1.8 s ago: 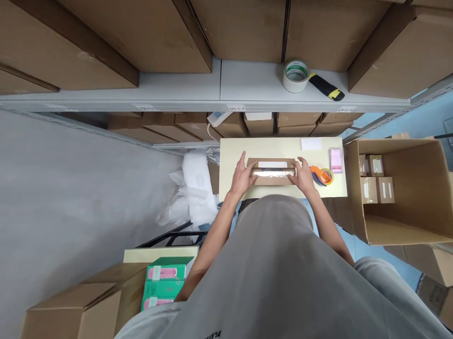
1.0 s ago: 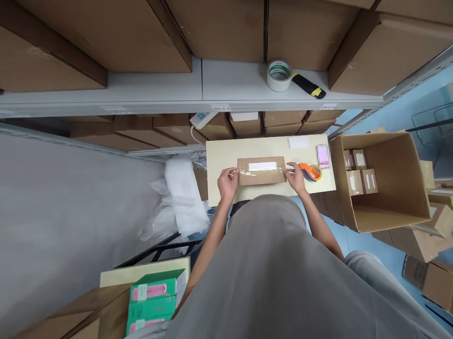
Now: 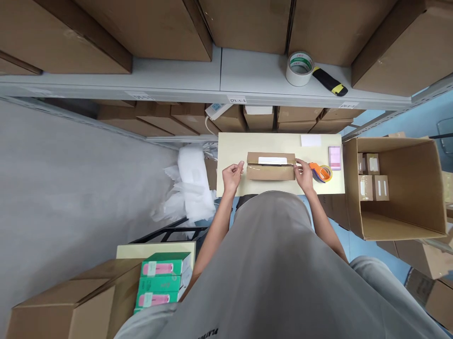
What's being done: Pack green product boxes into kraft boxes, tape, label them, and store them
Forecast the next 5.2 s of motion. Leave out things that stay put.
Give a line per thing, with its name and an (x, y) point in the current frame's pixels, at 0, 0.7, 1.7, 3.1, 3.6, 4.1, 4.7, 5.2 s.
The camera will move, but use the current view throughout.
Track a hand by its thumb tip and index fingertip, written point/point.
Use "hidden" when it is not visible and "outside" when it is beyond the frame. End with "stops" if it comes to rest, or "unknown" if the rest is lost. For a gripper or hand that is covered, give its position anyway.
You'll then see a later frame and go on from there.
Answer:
small kraft box with white labels: (271, 167) (271, 167) (271, 166) (270, 170) (272, 171) (260, 166) stops
orange and blue tape dispenser: (321, 172) (321, 172) (321, 172) (321, 172) (317, 168) (290, 161) (272, 170) (275, 172)
left hand: (243, 160)/(242, 171) (244, 165)/(242, 168) (208, 162)/(204, 160) (251, 170)/(247, 165) (253, 163)/(256, 160) (283, 176)/(281, 173) (259, 167)/(260, 159) (264, 183)/(265, 175)
right hand: (295, 165)/(293, 160) (294, 165)/(293, 160) (293, 165)/(293, 160) (301, 168)/(301, 166) (313, 173)/(316, 171) (284, 170)/(284, 159) (271, 183)/(275, 173) (279, 185)/(279, 173)

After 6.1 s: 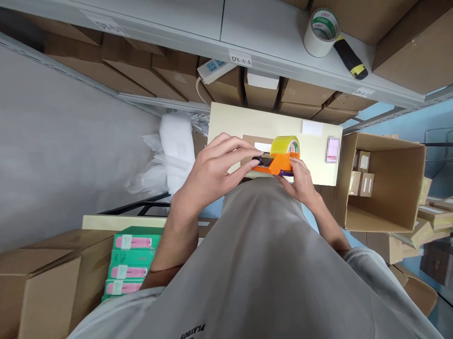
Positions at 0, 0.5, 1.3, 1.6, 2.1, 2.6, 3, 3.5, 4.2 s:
orange and blue tape dispenser: (278, 160) (277, 162) (275, 169) (275, 169) (274, 164) (282, 154) (273, 151) (270, 152) (269, 154)
left hand: (258, 162)/(264, 156) (254, 164)/(262, 154) (255, 171)/(256, 163) (253, 164)/(255, 163) (259, 160)/(253, 162) (238, 148)/(235, 152) (237, 149)/(233, 152) (241, 150)/(237, 153) (245, 152)/(242, 154)
right hand: (274, 177)/(277, 164) (274, 179)/(277, 166) (273, 183)/(274, 171) (272, 183)/(274, 170) (272, 181)/(276, 171) (286, 162)/(294, 160) (269, 153)/(286, 155) (265, 155)/(282, 157) (263, 155)/(281, 158)

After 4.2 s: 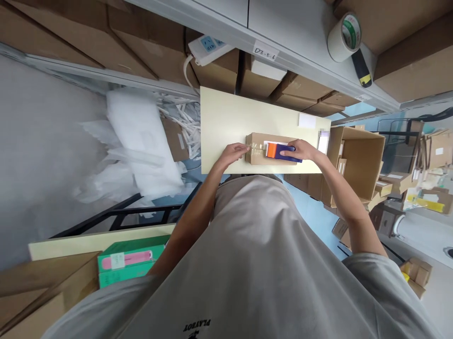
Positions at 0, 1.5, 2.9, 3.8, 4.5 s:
small kraft box with white labels: (268, 149) (270, 149) (273, 150) (270, 131) (262, 136)
orange and blue tape dispenser: (282, 153) (301, 149) (304, 147) stops
left hand: (252, 148)/(246, 150) (245, 149)/(241, 148) (257, 146)/(252, 147) (243, 145)/(243, 139) (239, 151)/(232, 147)
right hand: (277, 154)/(290, 155) (299, 153)/(301, 153) unknown

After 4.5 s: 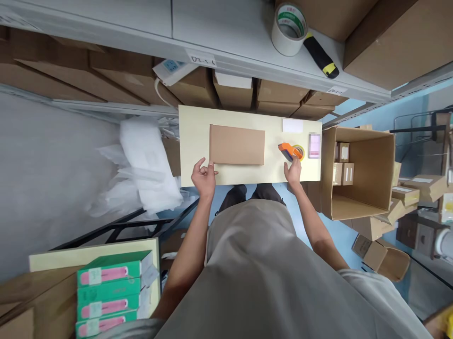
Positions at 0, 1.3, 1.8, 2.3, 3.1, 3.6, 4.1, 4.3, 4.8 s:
orange and blue tape dispenser: (291, 153) (286, 181) (290, 202) (298, 210) (296, 173) (282, 163) (282, 159) (281, 160) (281, 164)
left hand: (211, 162)/(205, 158) (287, 191)/(282, 188) (282, 210)/(273, 200) (293, 215)/(288, 215) (258, 184)/(255, 185) (241, 166)/(241, 167) (240, 159)/(240, 161) (240, 157)/(239, 158) (241, 160)/(235, 158)
right hand: (286, 162)/(289, 156) (285, 189)/(281, 186) (292, 212)/(284, 199) (298, 216)/(293, 207) (296, 182)/(299, 177) (282, 171)/(285, 170) (281, 168)/(283, 165) (280, 169)/(282, 166) (279, 173)/(281, 171)

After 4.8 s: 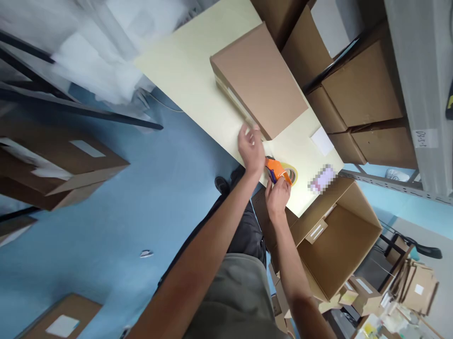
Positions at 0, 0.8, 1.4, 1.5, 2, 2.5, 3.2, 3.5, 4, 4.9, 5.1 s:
small kraft box with white labels: (259, 82) (257, 100) (252, 103) (254, 102) (245, 96) (242, 86) (247, 87) (248, 88) (252, 92) (254, 94) (255, 94)
orange and blue tape dispenser: (280, 171) (276, 186) (304, 144) (303, 139) (266, 134) (281, 157) (282, 136) (285, 147) (302, 135) (298, 153) (301, 151)
left hand: (250, 122)/(242, 116) (264, 128)/(254, 116) (260, 130)/(250, 121) (262, 133)/(251, 122) (270, 97)/(258, 66) (281, 117)/(280, 75) (262, 130)/(280, 97) (250, 130)/(277, 106) (241, 131)/(273, 116) (255, 141)/(275, 120) (255, 142)/(275, 122)
right hand: (271, 179)/(273, 179) (263, 193)/(268, 190) (297, 150)/(297, 145) (298, 147)/(297, 140) (261, 148)/(252, 142) (277, 166)/(273, 158) (279, 145)/(272, 138) (284, 154)/(276, 145) (290, 143)/(292, 138) (286, 156)/(286, 152) (288, 157)/(290, 152)

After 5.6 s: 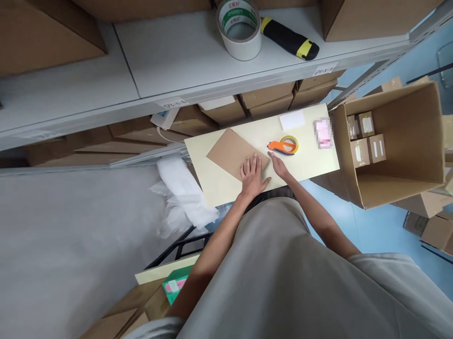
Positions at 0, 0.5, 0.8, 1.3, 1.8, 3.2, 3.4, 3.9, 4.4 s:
small kraft box with white labels: (237, 156) (243, 166) (251, 169) (257, 170) (255, 169) (239, 171) stops
orange and blue tape dispenser: (283, 146) (283, 146) (283, 146) (283, 146) (283, 146) (281, 144) (281, 141) (240, 107) (171, 38)
left hand: (268, 177)/(259, 157) (227, 134)/(225, 143) (225, 171)/(231, 180) (239, 174)/(240, 176) (235, 175)/(234, 171) (259, 160)/(262, 152) (275, 157)/(275, 152) (239, 131)/(241, 127) (202, 124)/(193, 111)
right hand: (272, 153)/(267, 155) (274, 159)/(264, 163) (279, 161)/(275, 164) (271, 160)/(274, 159) (276, 161)/(279, 165) (280, 151)/(280, 149) (277, 149)/(280, 149) (241, 126)/(240, 117) (178, 56)/(157, 25)

